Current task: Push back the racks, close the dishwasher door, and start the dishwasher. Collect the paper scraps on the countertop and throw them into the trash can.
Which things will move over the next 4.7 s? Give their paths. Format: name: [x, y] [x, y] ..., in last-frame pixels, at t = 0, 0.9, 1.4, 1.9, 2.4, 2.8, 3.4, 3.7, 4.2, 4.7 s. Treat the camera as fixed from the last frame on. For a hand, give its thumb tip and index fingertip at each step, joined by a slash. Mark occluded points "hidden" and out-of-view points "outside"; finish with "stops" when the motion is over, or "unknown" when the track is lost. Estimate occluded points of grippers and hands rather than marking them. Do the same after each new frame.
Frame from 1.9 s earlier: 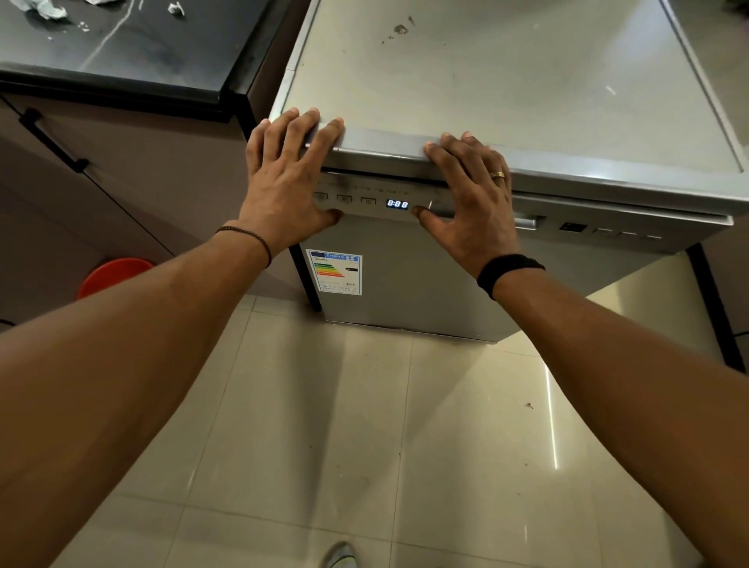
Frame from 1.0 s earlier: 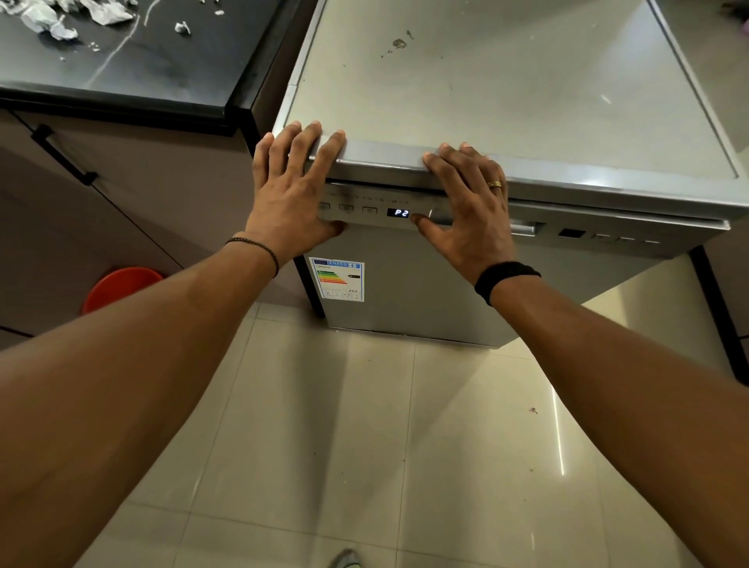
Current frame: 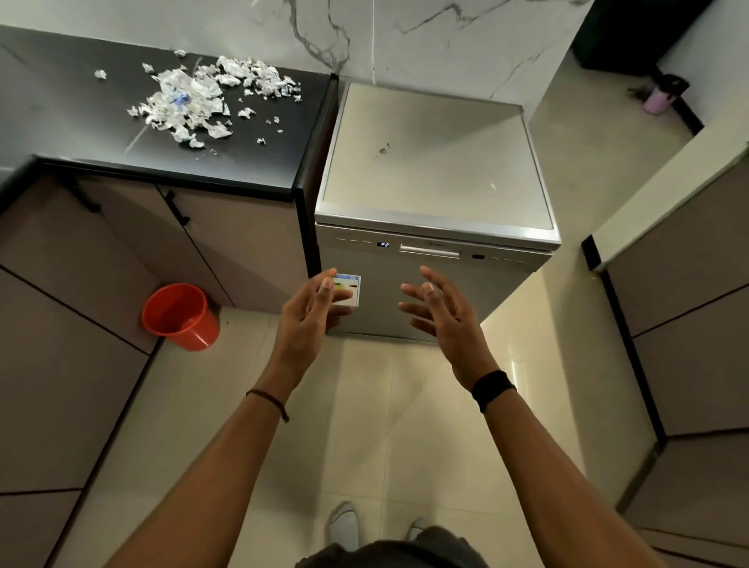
bunch of paper scraps with blue wrapper: [181, 102] [181, 102] [181, 102] [181, 102] [186, 106] [189, 106] [178, 64] [144, 66] [53, 116] [86, 222]
left hand: [327, 285]/[338, 272] [243, 211]/[237, 201] [180, 142]/[171, 139] [160, 103]/[151, 78] [176, 119]/[178, 77] [174, 104]/[179, 96] [155, 65]/[155, 58] [122, 68]/[119, 61] [23, 119]/[16, 112] [67, 221]/[62, 217]
right hand: [428, 289]/[421, 272] [305, 205]/[300, 194] [222, 141]/[222, 132] [160, 92]/[179, 79] [202, 115]/[186, 80] [204, 95]/[196, 99] [196, 63]/[191, 55] [161, 64]/[160, 63] [65, 116]/[76, 113] [95, 223]/[103, 222]

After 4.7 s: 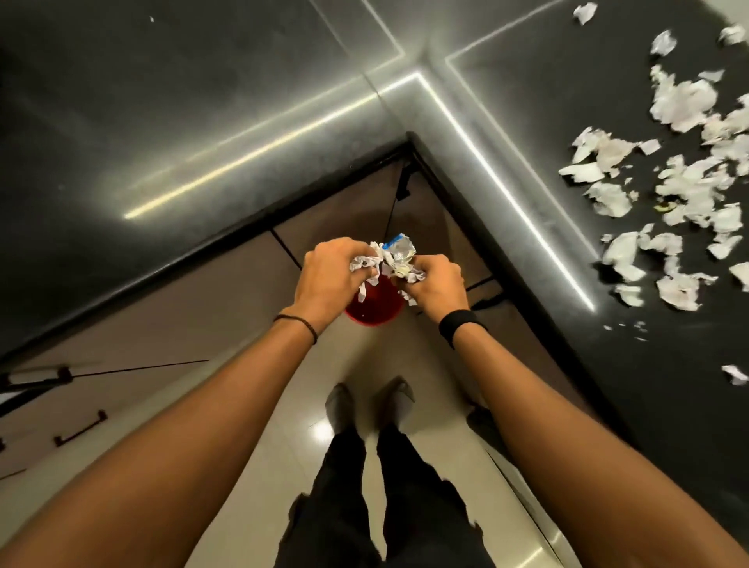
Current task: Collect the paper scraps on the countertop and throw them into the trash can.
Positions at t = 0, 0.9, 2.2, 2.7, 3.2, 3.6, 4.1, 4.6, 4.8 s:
bunch of paper scraps with blue wrapper: [387, 261] [371, 294] hidden hidden hidden hidden hidden hidden hidden
bunch of white paper scraps: hidden hidden [671, 199] [671, 199] [664, 193] [702, 173] [690, 155] [701, 158] [742, 137]
left hand: [374, 270]/[373, 255] [370, 285]/[364, 271] [471, 237]/[491, 179] [583, 227]/[612, 151] [611, 210]/[645, 149] [647, 196]/[727, 130] [654, 173]/[705, 131] [670, 118]/[700, 132] [698, 93]/[729, 99]
right hand: [396, 279]/[404, 282] [377, 286]/[386, 275] [508, 261]/[538, 228] [610, 252]/[678, 228] [628, 237]/[707, 217] [672, 221]/outside [678, 193]/[685, 148] [720, 192]/[722, 172] outside

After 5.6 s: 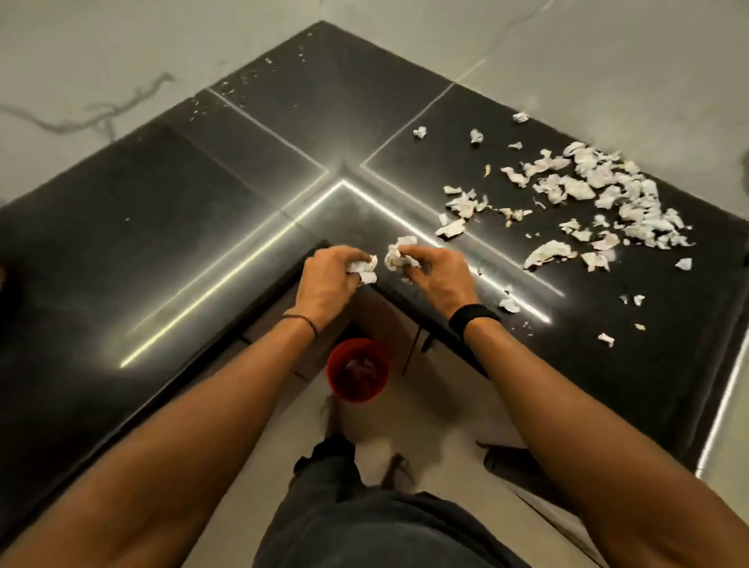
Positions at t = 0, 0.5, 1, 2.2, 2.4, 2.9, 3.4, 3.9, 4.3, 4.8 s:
bunch of white paper scraps: [384, 262] [342, 344] [357, 360] hidden hidden hidden hidden hidden hidden hidden
left hand: [361, 277]/[370, 258] [328, 356]/[332, 344] [352, 365]/[351, 359] [346, 340]/[342, 309] [358, 308]/[355, 276] [383, 202]/[385, 174] [433, 148]/[427, 113] [516, 147]/[517, 118] [545, 142]/[547, 125] [530, 192]/[547, 168]
right hand: [404, 273]/[398, 254] [349, 350]/[346, 336] [359, 361]/[363, 358] [368, 345]/[372, 324] [378, 324]/[382, 301] [404, 231]/[410, 214] [443, 220]/[450, 206] [491, 200]/[495, 189] [523, 209]/[529, 197] [520, 208]/[525, 198]

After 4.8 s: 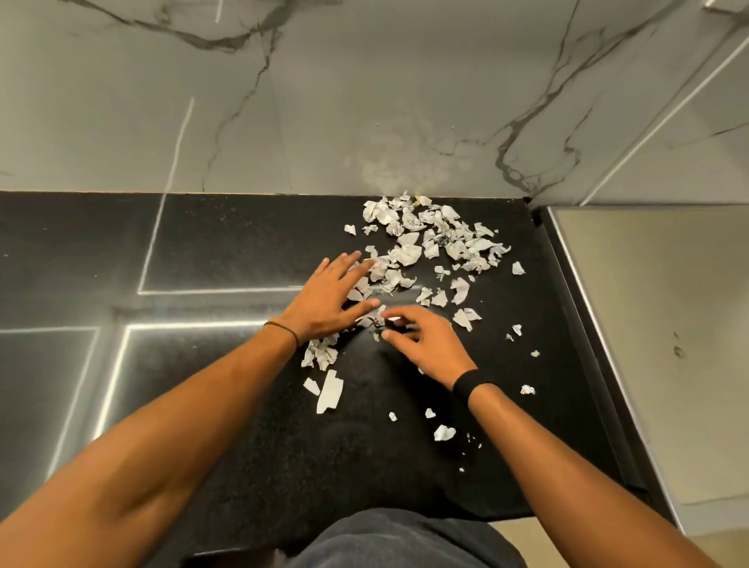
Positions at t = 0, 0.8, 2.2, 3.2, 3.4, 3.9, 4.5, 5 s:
bunch of white paper scraps: [421, 240] [421, 240] [418, 267] [293, 505] outside [306, 553] [314, 531] hidden
left hand: [377, 299]/[371, 258] [365, 312]/[395, 273] [398, 266]/[408, 257] outside/[266, 542] outside outside [314, 538]/[289, 525] outside
right hand: [385, 332]/[381, 315] [427, 343]/[411, 291] [447, 273]/[437, 259] outside/[309, 534] outside [323, 559]/[321, 544] [315, 535]/[306, 509] outside/[321, 565]

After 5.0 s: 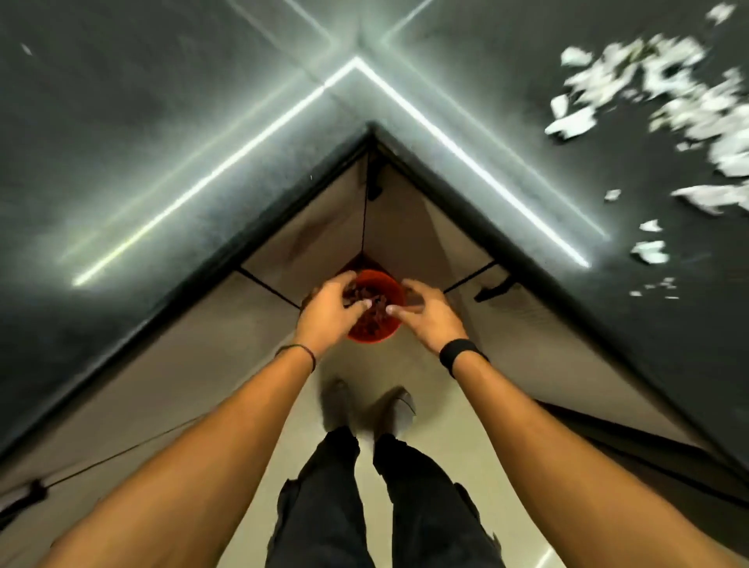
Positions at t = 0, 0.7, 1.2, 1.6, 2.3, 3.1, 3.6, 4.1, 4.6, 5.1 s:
bunch of white paper scraps: [673, 88] [673, 88] [673, 88] [673, 88] [711, 119] [685, 114] [677, 133] [670, 127] [685, 119] outside
left hand: [371, 303]/[358, 276] [492, 274]/[504, 209] [603, 219]/[591, 136] [625, 148]/[605, 70] [723, 100]/outside [659, 97]/outside [653, 81]/[732, 101] [669, 83]/[730, 91] [687, 60]/[704, 74] outside
right hand: [386, 309]/[399, 284] [514, 320]/[542, 270] [637, 258]/[735, 212] [641, 185]/[732, 121] [723, 144]/outside [729, 144]/outside [729, 158]/[729, 101] [694, 132]/[720, 107] outside/[742, 121] outside

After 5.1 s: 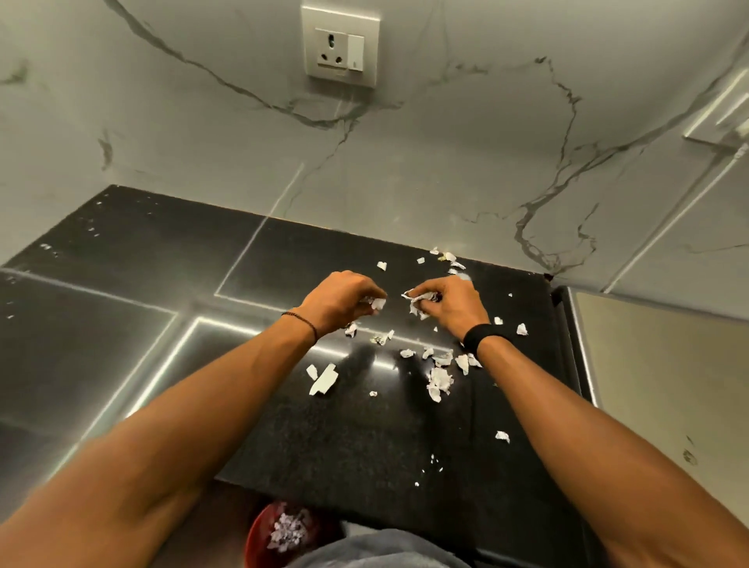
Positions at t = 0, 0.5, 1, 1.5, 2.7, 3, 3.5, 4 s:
bunch of white paper scraps: [398, 303] [270, 463] outside [267, 549] hidden hidden hidden hidden
left hand: [374, 310]/[382, 294] [256, 494]/[251, 466] outside [263, 558]/[252, 542] [309, 533]/[285, 488] [371, 453]/[357, 410] [401, 338]/[396, 306] [385, 303]/[381, 272]
right hand: [423, 305]/[410, 297] [292, 465]/[278, 461] outside/[246, 566] [273, 537]/[273, 529] [325, 547]/[319, 505] [397, 456]/[392, 418] [432, 352]/[437, 325] [413, 313]/[426, 292]

